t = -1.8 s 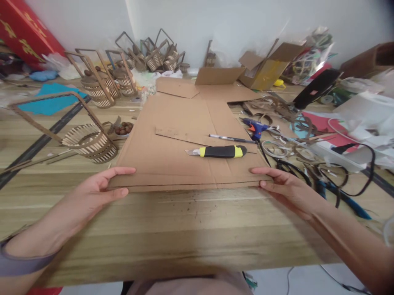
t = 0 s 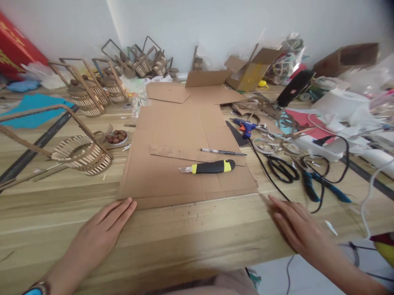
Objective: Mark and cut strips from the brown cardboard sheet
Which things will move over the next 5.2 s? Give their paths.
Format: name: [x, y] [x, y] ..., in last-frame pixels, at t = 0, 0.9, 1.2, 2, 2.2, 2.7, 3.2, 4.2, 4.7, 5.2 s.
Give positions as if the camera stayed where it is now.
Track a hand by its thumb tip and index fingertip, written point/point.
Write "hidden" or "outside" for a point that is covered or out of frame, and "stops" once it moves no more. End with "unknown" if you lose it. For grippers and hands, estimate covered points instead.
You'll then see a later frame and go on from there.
yellow and black utility knife: [209, 167] [209, 167] [209, 167] [209, 167] [206, 169] [239, 158] [243, 159] [240, 168] [215, 193] [210, 197]
left hand: [114, 222]/[137, 205] [119, 219]/[137, 208] [117, 222]/[137, 206] [115, 222]/[137, 207] [116, 222]/[138, 205] [115, 222]/[136, 207] [129, 219]/[137, 205] [128, 226]/[144, 216] [207, 172]/[216, 169] [205, 179]/[216, 177]
right hand: [274, 214]/[264, 196] [276, 221]/[264, 209] [276, 221]/[265, 209] [251, 187]/[244, 186] [215, 173]/[209, 163] [242, 153]/[234, 161] [243, 162]/[238, 161] [241, 166]/[235, 171] [224, 195]/[209, 201] [220, 200]/[197, 180]

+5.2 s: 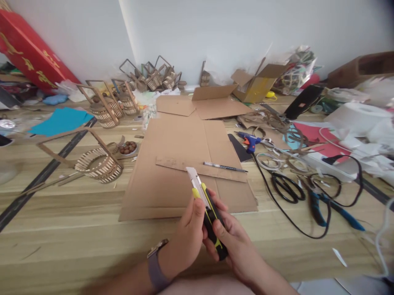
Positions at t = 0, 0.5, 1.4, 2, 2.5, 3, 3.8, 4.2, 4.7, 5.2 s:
yellow and black utility knife: [207, 215] [204, 215] [196, 212] [205, 206] [207, 205] [290, 202] [291, 220] [288, 212] [286, 205] [289, 212]
left hand: [202, 198]/[215, 194] [195, 196]/[208, 195] [186, 194]/[197, 188] [208, 205]/[212, 205] [211, 203]/[216, 206] [227, 219]/[224, 198] [208, 215]/[213, 192] [209, 208]/[213, 186] stops
right hand: [215, 220]/[197, 196] [209, 221]/[196, 193] [202, 221]/[182, 215] [208, 215]/[196, 202] [211, 213]/[196, 213] [285, 214]/[286, 198] [294, 226]/[281, 210] [292, 218]/[280, 204] [292, 211]/[279, 198] [292, 218]/[279, 203]

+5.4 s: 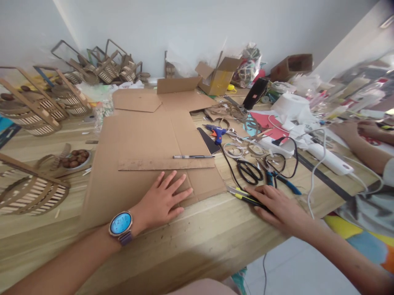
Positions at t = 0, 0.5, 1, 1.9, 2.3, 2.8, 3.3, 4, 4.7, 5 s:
yellow and black utility knife: [250, 199] [248, 197] [246, 196] [248, 190] [248, 187] [247, 192] [247, 195] [243, 200] [241, 198] [239, 204]
left hand: [182, 208]/[191, 190] [189, 203]/[203, 193] [191, 202]/[203, 191] [200, 202]/[204, 192] [202, 198]/[212, 191] [203, 197]/[212, 190] [203, 197]/[211, 187] [206, 205]/[203, 193] [176, 211]/[187, 196] [176, 210]/[187, 196]
right hand: [254, 205]/[242, 190] [250, 201]/[240, 188] [244, 199]/[235, 186] [247, 192]/[234, 181] [248, 189]/[233, 179] [250, 195]/[237, 184] [251, 200]/[239, 186] [245, 202]/[236, 189] [241, 200]/[233, 186] [242, 206]/[232, 191]

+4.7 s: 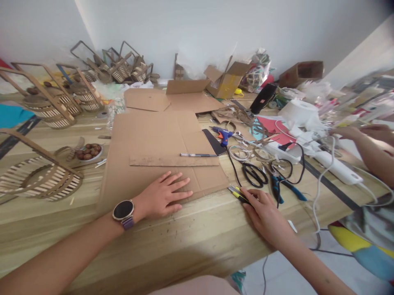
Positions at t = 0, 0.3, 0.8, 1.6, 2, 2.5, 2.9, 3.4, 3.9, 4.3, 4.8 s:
yellow and black utility knife: [245, 200] [243, 205] [238, 197] [229, 201] [233, 194] [225, 203] [222, 206] [219, 204] [215, 210] [206, 214] [207, 212]
large brown cardboard sheet: [163, 160] [163, 160] [164, 160] [164, 159] [168, 154] stops
left hand: [181, 207]/[191, 194] [181, 206]/[192, 194] [188, 202]/[196, 190] [181, 197]/[190, 184] [170, 204]/[181, 194] [170, 204]/[181, 193] [171, 204]/[181, 193] [170, 203]/[181, 193] [171, 202]/[181, 192] [171, 200]/[181, 190] [155, 191]/[165, 179]
right hand: [245, 202]/[237, 188] [246, 207]/[237, 192] [241, 201]/[233, 188] [232, 204]/[224, 191] [234, 198]/[229, 186] [228, 203]/[220, 191] [225, 208]/[218, 194] [223, 208]/[216, 194] [217, 212]/[212, 198] [208, 217]/[203, 203] [209, 214]/[204, 200]

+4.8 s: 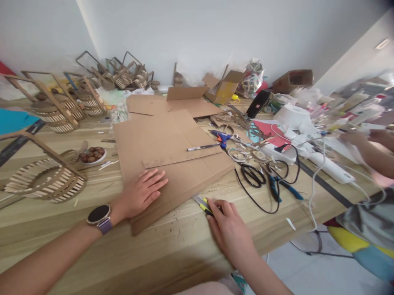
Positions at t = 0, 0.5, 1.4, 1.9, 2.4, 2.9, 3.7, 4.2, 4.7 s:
yellow and black utility knife: [209, 211] [204, 215] [187, 224] [179, 228] [170, 236] [194, 229] [209, 214] stops
right hand: [210, 214]/[205, 200] [205, 218]/[198, 203] [189, 227]/[182, 212] [183, 232]/[176, 217] [178, 240]/[167, 226] [197, 231]/[188, 216] [212, 218]/[205, 204] stops

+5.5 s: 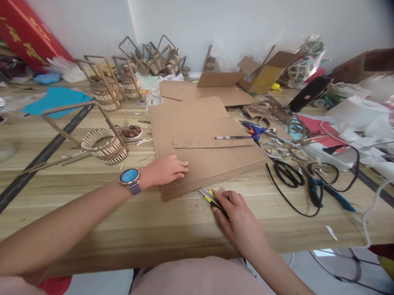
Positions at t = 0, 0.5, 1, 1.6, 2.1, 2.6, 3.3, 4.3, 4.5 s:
yellow and black utility knife: [215, 202] [185, 210] [179, 205] [179, 207] [176, 214] [217, 160] [216, 145] stops
large brown cardboard sheet: [201, 140] hidden hidden hidden [202, 140] [201, 141] [198, 132] [195, 138] [198, 139]
long thin cardboard strip: hidden hidden hidden hidden hidden hidden [216, 177] [214, 199] [213, 204]
right hand: [217, 206]/[211, 192] [196, 213]/[189, 200] [194, 207]/[186, 196] [194, 208]/[185, 199] [192, 218]/[183, 205] [218, 165]/[213, 156] [237, 176]/[231, 173] [256, 179]/[248, 180] [261, 180]/[251, 180]

